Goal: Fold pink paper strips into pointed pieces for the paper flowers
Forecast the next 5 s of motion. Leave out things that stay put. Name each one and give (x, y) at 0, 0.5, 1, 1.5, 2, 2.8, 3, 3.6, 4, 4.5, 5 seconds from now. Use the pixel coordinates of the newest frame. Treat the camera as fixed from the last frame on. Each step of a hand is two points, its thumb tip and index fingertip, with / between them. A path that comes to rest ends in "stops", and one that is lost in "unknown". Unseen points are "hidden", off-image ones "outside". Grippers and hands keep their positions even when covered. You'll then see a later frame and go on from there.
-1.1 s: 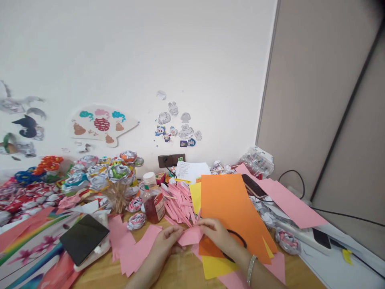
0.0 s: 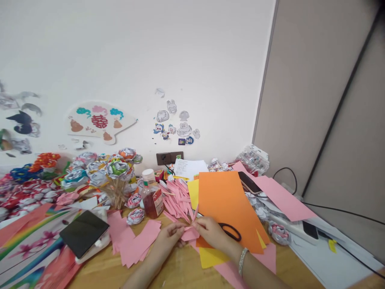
pink paper strip: (190, 233) (190, 235) (192, 231) (191, 234) (191, 235) (194, 235) (194, 234) (192, 242) (192, 243) (190, 242) (189, 237)
left hand: (187, 228)/(188, 230) (187, 229)/(187, 231) (189, 228)/(189, 229) (188, 230)/(189, 230) (189, 230)/(191, 234) (188, 231)/(188, 238) (188, 232)/(189, 237) (190, 234)/(189, 242) (190, 236)/(187, 246) (188, 237)/(189, 245) (190, 232)/(189, 240)
right hand: (193, 225)/(197, 237) (193, 226)/(192, 233) (195, 227)/(189, 227) (195, 229)/(191, 229) (193, 231)/(192, 234) (199, 228)/(196, 232) (201, 227)/(195, 229) (194, 234)/(192, 236) (192, 238)/(191, 240) (195, 235)/(192, 235) (195, 227)/(191, 222)

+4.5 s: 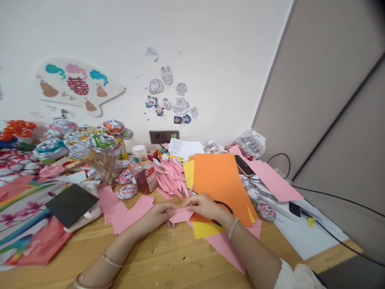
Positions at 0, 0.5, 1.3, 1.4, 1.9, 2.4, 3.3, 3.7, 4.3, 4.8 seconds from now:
pink paper strip: (181, 215) (180, 211) (185, 216) (186, 217) (189, 217) (185, 209) (184, 201) (181, 205) stops
left hand: (180, 211)/(180, 218) (182, 207)/(180, 213) (186, 209)/(181, 211) (186, 211)/(183, 213) (185, 212)/(182, 220) (180, 205)/(181, 216) (179, 201)/(181, 203) (179, 201)/(178, 205) (177, 201)/(179, 199) (174, 202)/(178, 199)
right hand: (187, 209)/(184, 209) (187, 202)/(183, 198) (182, 207)/(182, 208) (182, 206)/(184, 210) (183, 210)/(185, 213) (184, 211)/(184, 211) (187, 206)/(186, 203) (188, 202)/(189, 204) (189, 199)/(184, 197) (190, 199)/(186, 199)

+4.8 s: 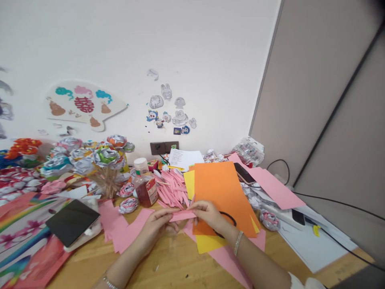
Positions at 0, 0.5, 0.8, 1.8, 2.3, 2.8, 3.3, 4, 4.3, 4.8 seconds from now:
pink paper strip: (183, 215) (182, 218) (180, 220) (181, 219) (181, 221) (181, 223) (183, 225) (185, 225) (185, 220) (185, 220)
left hand: (176, 214)/(180, 211) (179, 212)/(177, 215) (183, 217)/(181, 221) (185, 217)/(184, 217) (184, 219)/(183, 221) (186, 218)/(183, 221) (185, 220)/(183, 223) (183, 219)/(180, 229) (182, 216)/(178, 224) (182, 216)/(178, 225)
right hand: (192, 211)/(187, 211) (191, 216)/(181, 215) (185, 220)/(182, 221) (186, 216)/(186, 219) (183, 220)/(184, 221) (181, 224)/(186, 224) (183, 223)/(186, 225) (183, 223)/(185, 225) (188, 218)/(186, 219) (190, 216)/(187, 217)

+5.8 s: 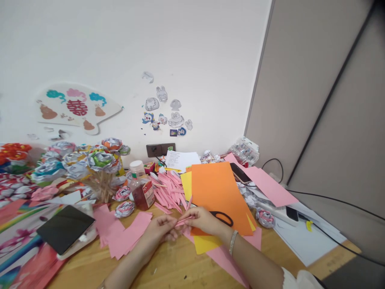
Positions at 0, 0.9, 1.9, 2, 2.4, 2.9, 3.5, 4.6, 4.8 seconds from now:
pink paper strip: (183, 222) (182, 220) (176, 218) (176, 222) (176, 223) (172, 217) stops
left hand: (180, 219)/(178, 225) (183, 225)/(178, 231) (172, 209)/(171, 216) (174, 210)/(171, 221) (173, 212)/(169, 224) (173, 213)/(170, 225) (183, 217)/(179, 227) stops
right hand: (183, 223)/(179, 221) (185, 215)/(186, 206) (180, 226)/(184, 229) (179, 234)/(183, 237) (180, 235)/(186, 240) (179, 226)/(184, 235) (181, 219)/(184, 230) (182, 228)/(185, 230) (181, 228)/(183, 228)

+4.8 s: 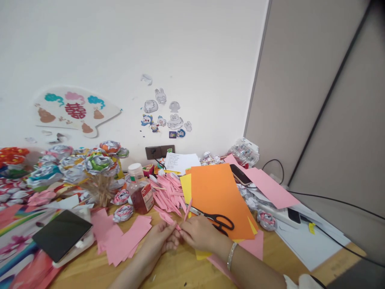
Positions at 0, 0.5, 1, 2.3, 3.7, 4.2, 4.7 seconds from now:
pink paper strip: (170, 222) (171, 224) (173, 229) (170, 226) (173, 223) (172, 223) (170, 221)
left hand: (180, 222)/(177, 232) (176, 217)/(174, 234) (174, 217)/(171, 240) (162, 213)/(169, 214) unknown
right hand: (181, 232)/(183, 232) (181, 232)/(183, 239) (178, 233)/(182, 243) (177, 233)/(183, 241) (190, 221)/(193, 223) stops

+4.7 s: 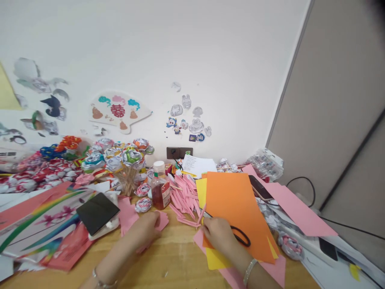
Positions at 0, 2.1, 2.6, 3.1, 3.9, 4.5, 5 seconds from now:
right hand: (205, 225)/(206, 227) (195, 227)/(197, 228) (197, 223)/(197, 227) (195, 223)/(196, 231) (198, 221)/(200, 227) stops

